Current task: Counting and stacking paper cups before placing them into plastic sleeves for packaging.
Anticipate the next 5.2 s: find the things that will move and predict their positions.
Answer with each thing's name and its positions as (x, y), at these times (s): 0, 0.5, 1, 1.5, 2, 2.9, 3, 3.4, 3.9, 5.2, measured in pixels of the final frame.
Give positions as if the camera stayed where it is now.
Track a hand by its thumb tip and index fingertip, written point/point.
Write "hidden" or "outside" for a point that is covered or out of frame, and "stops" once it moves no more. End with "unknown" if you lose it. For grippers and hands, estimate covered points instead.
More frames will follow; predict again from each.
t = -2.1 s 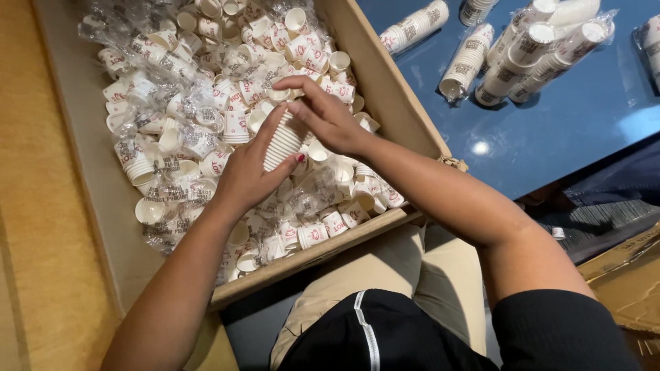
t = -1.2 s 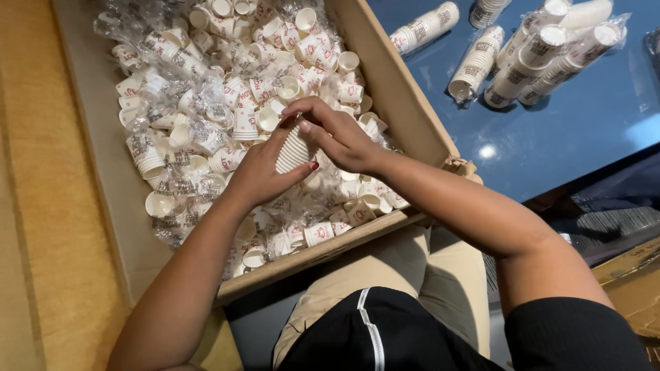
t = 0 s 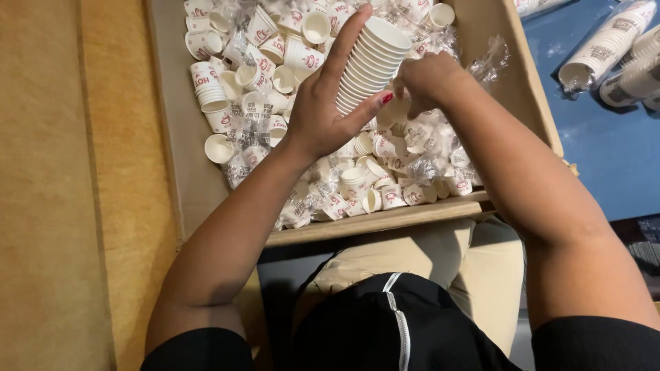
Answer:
tall stack of paper cups: (366, 70) (377, 92) (381, 100) (380, 95) (382, 109) (376, 109) (369, 93) (369, 94) (374, 88) (380, 88)
left hand: (384, 96)/(355, 21) (391, 116)/(384, 38) (392, 128)/(397, 56) (392, 125)/(390, 46) (385, 143)/(406, 75) (375, 146)/(405, 75) (373, 130)/(394, 53) (376, 121)/(380, 38) (384, 116)/(385, 34) (386, 123)/(388, 42)
right hand: (412, 122)/(403, 97) (419, 67)/(403, 56) (441, 55)/(430, 47) (429, 43)/(427, 35) (405, 78)/(396, 58) (393, 87)/(385, 108) (395, 62)/(375, 112) (395, 136)/(392, 122) (413, 143)/(403, 127) (420, 99)/(420, 85)

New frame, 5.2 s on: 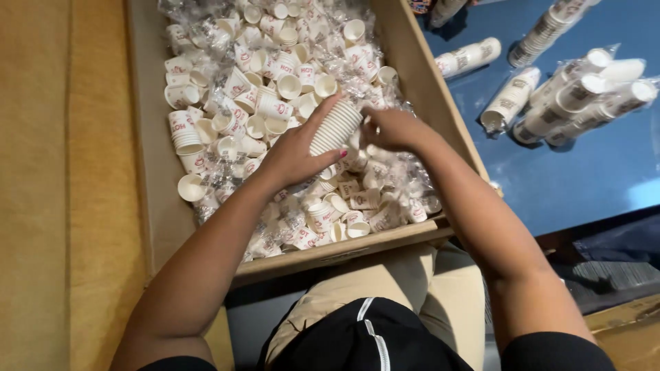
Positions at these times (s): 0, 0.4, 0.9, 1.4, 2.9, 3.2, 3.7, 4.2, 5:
tall stack of paper cups: (334, 130) (384, 179) (649, 191) (587, 157) (577, 151) stops
clear plastic sleeve: hidden hidden hidden hidden (354, 116) (414, 144) (544, 208) (559, 242) (578, 156)
left hand: (341, 158)/(336, 93) (400, 196)/(415, 123) (553, 199)/(555, 190) (292, 207)/(272, 161) (227, 175)/(213, 152) (380, 190)/(373, 136) (545, 196)/(543, 183) (604, 142)/(609, 164) (542, 156)/(542, 146)
right hand: (369, 137)/(368, 126) (405, 188)/(414, 139) (615, 189)/outside (539, 178)/(611, 174) (354, 107)/(343, 86) (423, 112)/(465, 69) (584, 215)/(563, 181) (642, 189)/(634, 168) (583, 179)/(585, 179)

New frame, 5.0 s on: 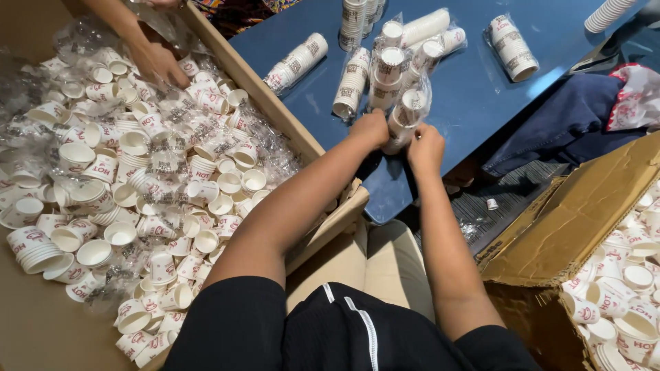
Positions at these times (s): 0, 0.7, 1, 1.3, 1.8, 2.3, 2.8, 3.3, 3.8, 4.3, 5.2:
tall stack of paper cups: (404, 122) (402, 180) (437, 206) (402, 192) (416, 186) (420, 192) (431, 166) (421, 176) (464, 150) (461, 91) (434, 85)
clear plastic sleeve: (407, 113) (405, 175) (440, 199) (405, 188) (417, 182) (420, 192) (432, 168) (421, 176) (464, 150) (461, 91) (434, 85)
left hand: (382, 123)/(379, 115) (422, 110)/(423, 111) (441, 133)/(442, 127) (437, 133)/(436, 124) (432, 137)/(422, 129) (447, 155)/(440, 134) (399, 114)/(411, 122) (409, 124)/(411, 132) (411, 136)/(412, 127) (313, 240)/(321, 205) outside
right hand: (412, 130)/(414, 129) (449, 127)/(441, 124) (459, 125)/(455, 121) (442, 132)/(447, 128) (458, 121)/(462, 115) (473, 142)/(445, 125) (398, 161)/(434, 134) (398, 156)/(424, 138) (418, 151)/(448, 131) (429, 119)/(468, 101) outside

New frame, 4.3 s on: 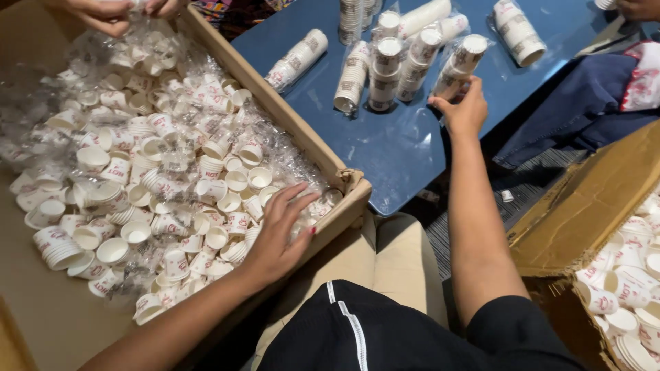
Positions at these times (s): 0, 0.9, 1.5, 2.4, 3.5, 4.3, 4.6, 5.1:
tall stack of paper cups: (459, 69) (302, 128) stops
clear plastic sleeve: (459, 69) (302, 128) stops
short stack of paper cups: hidden hidden hidden (154, 214) (190, 213) (178, 209) (159, 205) (175, 204)
left hand: (309, 229)/(315, 194) outside outside (172, 227)/(155, 194) (214, 224)/(197, 199) (198, 209)/(172, 183) (187, 197)/(166, 193) (203, 203)/(175, 187)
right hand: (428, 101)/(469, 80) (167, 364)/outside (240, 260)/(208, 245) (180, 227)/(178, 206) (248, 223)/(247, 217) (162, 199)/(150, 178) (216, 201)/(197, 182) (247, 206)/(242, 196)

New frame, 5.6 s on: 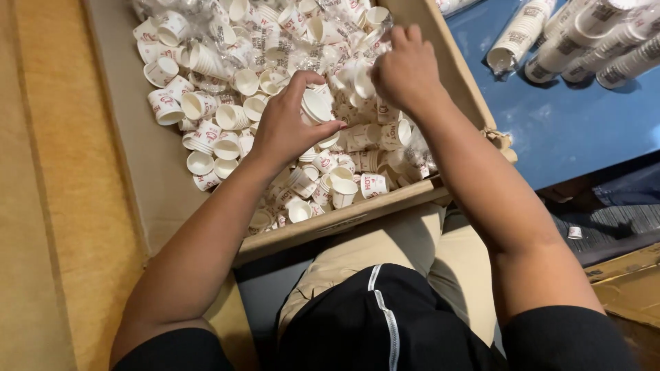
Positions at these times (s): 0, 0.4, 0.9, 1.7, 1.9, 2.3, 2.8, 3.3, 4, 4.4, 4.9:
short stack of paper cups: (316, 105) (313, 112) (315, 114) (315, 97) (299, 87) (308, 91) (315, 94) (314, 91) (321, 101) (328, 102) (338, 111)
left hand: (343, 126)/(320, 82) (342, 136)/(335, 74) (343, 127)/(322, 102) (344, 110)/(313, 46) (329, 97)/(307, 65) (339, 99)/(312, 64) (344, 95)/(319, 82) (340, 101)/(311, 37) (345, 108)/(329, 80) (354, 126)/(338, 62) (358, 129)/(347, 91)
right hand: (375, 68)/(383, 67) (344, 115)/(349, 120) (367, 109)/(361, 93) (313, 73)/(317, 46) (321, 78)/(327, 53) (360, 80)/(366, 74) (358, 112)/(375, 93) (328, 77)/(320, 49) (366, 104)/(363, 83) (355, 82)/(355, 77) (366, 97)/(368, 76)

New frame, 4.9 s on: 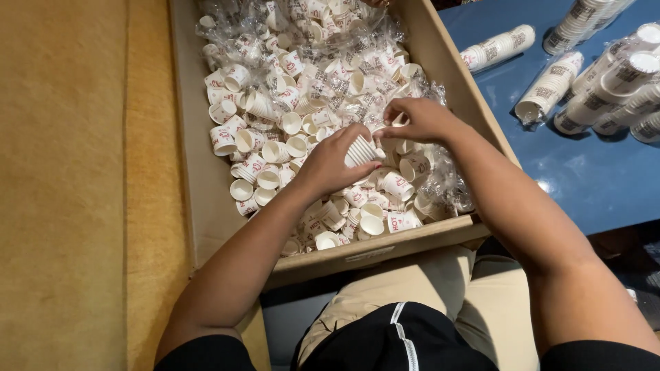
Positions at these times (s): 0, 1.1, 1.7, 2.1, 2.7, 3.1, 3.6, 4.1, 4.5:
short stack of paper cups: (360, 153) (359, 152) (350, 143) (346, 142) (345, 138) (348, 136) (340, 132) (349, 144) (349, 153)
left hand: (379, 168)/(369, 135) (373, 164)/(361, 112) (367, 151)/(361, 123) (364, 151)/(343, 104) (362, 153)/(351, 115) (368, 149)/(355, 107) (359, 140)/(346, 104) (362, 156)/(355, 119) (369, 163)/(352, 120)
right hand: (387, 139)/(388, 121) (393, 104)/(407, 104) (395, 133)/(390, 117) (377, 119)/(392, 86) (362, 103)/(357, 89) (387, 147)/(382, 130) (363, 102)/(352, 86) (401, 146)/(399, 117) (354, 105)/(347, 96)

